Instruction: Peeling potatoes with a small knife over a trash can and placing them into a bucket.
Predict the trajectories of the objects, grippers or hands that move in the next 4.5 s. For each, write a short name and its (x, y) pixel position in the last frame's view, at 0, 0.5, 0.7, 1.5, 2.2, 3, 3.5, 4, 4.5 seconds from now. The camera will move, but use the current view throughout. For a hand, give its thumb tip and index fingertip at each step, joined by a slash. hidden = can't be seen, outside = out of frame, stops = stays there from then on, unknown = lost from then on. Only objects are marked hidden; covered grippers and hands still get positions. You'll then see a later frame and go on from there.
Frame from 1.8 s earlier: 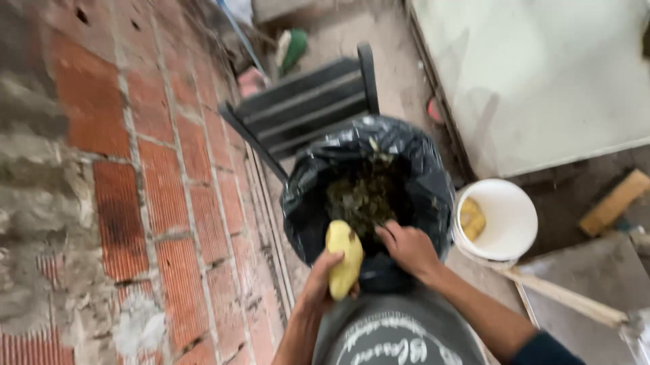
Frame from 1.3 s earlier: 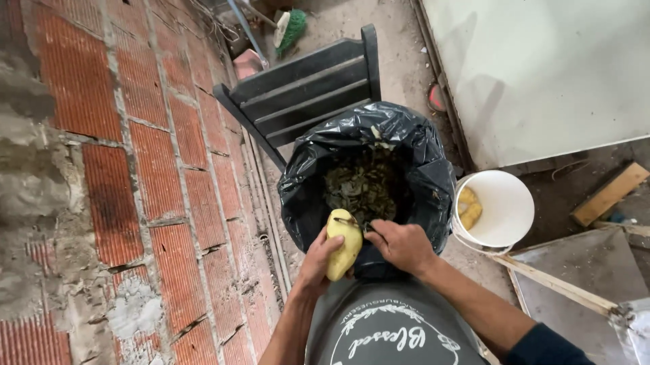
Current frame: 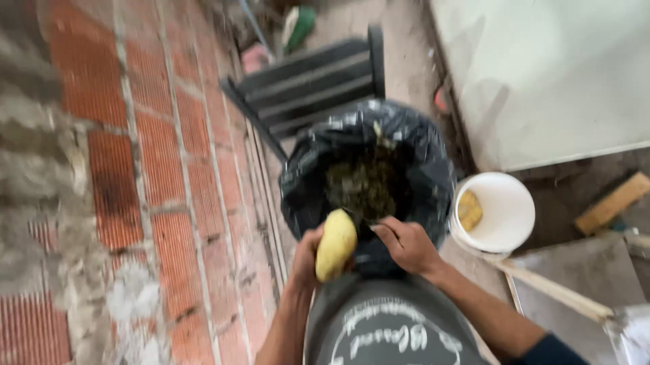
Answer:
plump peeled potato: (336, 244) (330, 242) (331, 242) (390, 193) (572, 237) hidden hidden hidden hidden
small metal peeler knife: (372, 224) (374, 222) (377, 226) (497, 267) (626, 347) outside outside outside outside
left hand: (321, 229)/(343, 222) (312, 223)/(343, 226) (314, 222)/(341, 224) (399, 211)/(387, 177) (571, 251)/(569, 210) outside (639, 331)/outside (628, 319)/(634, 309) (630, 272)/(614, 260)
right hand: (378, 231)/(378, 231) (379, 225)/(384, 227) (380, 227)/(384, 227) (505, 279)/(511, 296) (635, 362)/outside outside outside outside outside

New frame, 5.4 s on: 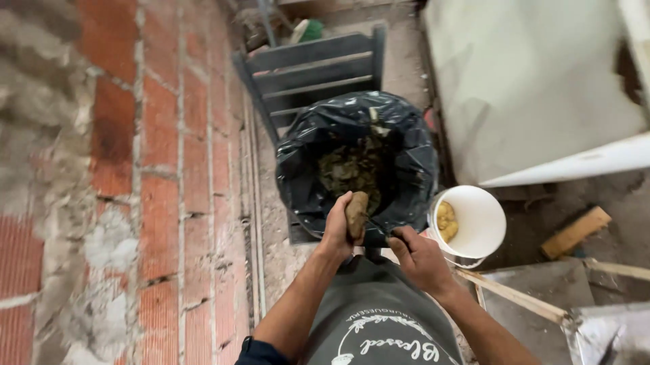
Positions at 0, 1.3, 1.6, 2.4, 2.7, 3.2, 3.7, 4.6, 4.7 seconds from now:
long flat potato: (356, 215) (326, 179) (326, 187) (324, 180) (327, 179) (330, 180) (330, 182) (327, 179) (327, 187)
small metal peeler knife: (383, 232) (342, 164) (353, 189) (338, 177) (351, 177) hidden hidden (345, 177) (347, 173)
left hand: (349, 192)/(363, 202) (316, 162)/(331, 175) (317, 164)/(337, 173) (310, 163)/(330, 176) (315, 159)/(337, 170) (326, 162)/(339, 157) (324, 163)/(340, 162) (311, 166)/(338, 189) (312, 169)/(338, 190)
right hand: (392, 239)/(395, 232) (339, 173)/(350, 175) (356, 189)/(364, 196) (337, 186)/(348, 184) (355, 180)/(364, 188) (367, 168)/(372, 180) (364, 175)/(371, 184) (344, 188)/(351, 184) (346, 181)/(356, 182)

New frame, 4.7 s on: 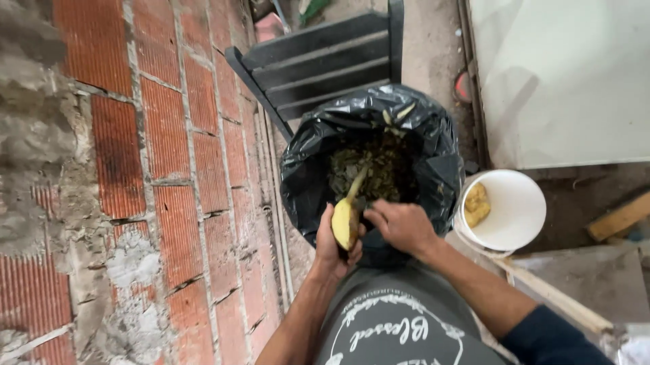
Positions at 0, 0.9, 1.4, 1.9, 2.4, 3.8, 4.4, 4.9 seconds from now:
small metal peeler knife: (366, 207) (360, 216) (367, 208) (373, 201) (379, 194) hidden (371, 201) (365, 207)
left hand: (327, 202)/(358, 228) (322, 199)/(352, 216) (325, 200)/(358, 214) (319, 198)/(351, 212) (330, 202)/(359, 210) (325, 198)/(355, 207) (331, 204)/(360, 214) (325, 201)/(353, 213)
right hand: (366, 217)/(376, 215) (363, 228)/(372, 220) (379, 208)/(390, 213) (376, 206)/(386, 211) (382, 202)/(388, 205) (380, 203)/(391, 211) (373, 207)/(386, 207) (365, 220)/(376, 218)

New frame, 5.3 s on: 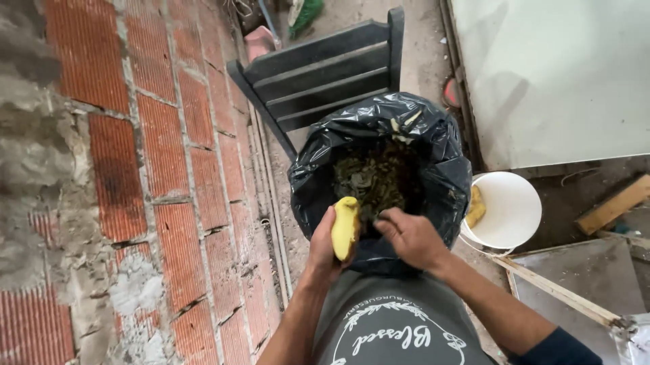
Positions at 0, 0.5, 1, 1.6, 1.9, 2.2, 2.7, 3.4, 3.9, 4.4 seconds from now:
long flat potato: (345, 229) (350, 228) (338, 216) (349, 228) (345, 223) (359, 241) (346, 231) (350, 231) (345, 229) (344, 223)
small metal peeler knife: (376, 217) (367, 228) (358, 239) (380, 211) (364, 230) (380, 213) (365, 224) (370, 213) (374, 210) (387, 213)
left hand: (330, 207)/(357, 219) (333, 205)/(357, 207) (316, 205)/(340, 204) (331, 208)/(359, 213) (326, 209)/(354, 219) (346, 214)/(371, 223) (329, 210)/(354, 218) (336, 213)/(348, 204) (331, 213)/(355, 219) (328, 209)/(358, 222)
right hand: (380, 220)/(384, 215) (394, 215)/(397, 212) (365, 249)/(369, 240) (387, 213)/(389, 213) (371, 243)/(375, 228) (380, 215)/(388, 215) (370, 234)/(374, 222) (373, 222)/(378, 219) (381, 224)/(386, 225) (391, 214)/(395, 215)

